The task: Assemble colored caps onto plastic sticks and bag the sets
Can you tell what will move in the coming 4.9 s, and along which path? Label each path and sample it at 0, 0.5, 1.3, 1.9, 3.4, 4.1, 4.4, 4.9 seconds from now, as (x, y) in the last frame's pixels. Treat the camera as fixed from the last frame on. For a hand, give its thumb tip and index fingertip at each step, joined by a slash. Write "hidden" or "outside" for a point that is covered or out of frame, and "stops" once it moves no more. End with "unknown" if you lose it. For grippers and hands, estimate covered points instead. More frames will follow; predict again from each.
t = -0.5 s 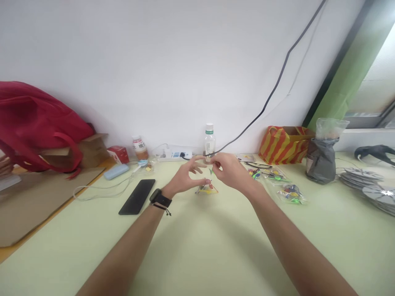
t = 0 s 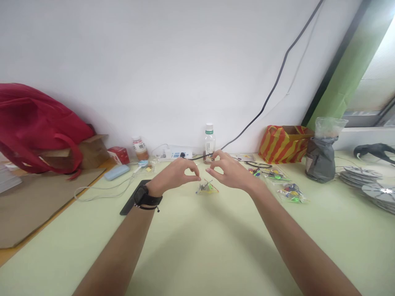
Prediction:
clear plastic bag of colored capped sticks: (207, 185) (208, 183) (207, 180) (205, 184) (203, 184) (207, 182) (208, 179) (206, 177)
left hand: (203, 179)/(201, 178) (199, 169)/(197, 165) (201, 166)/(200, 164) (195, 169)/(197, 167) (203, 173)/(203, 174) (199, 169)/(198, 168) (196, 167)/(197, 164) (196, 166)/(196, 164)
right hand: (209, 172)/(213, 176) (216, 172)/(217, 174) (216, 165)/(214, 157) (218, 167)/(215, 167) (208, 172)/(207, 171) (214, 168)/(211, 166) (217, 165)/(215, 163) (214, 164)/(212, 160)

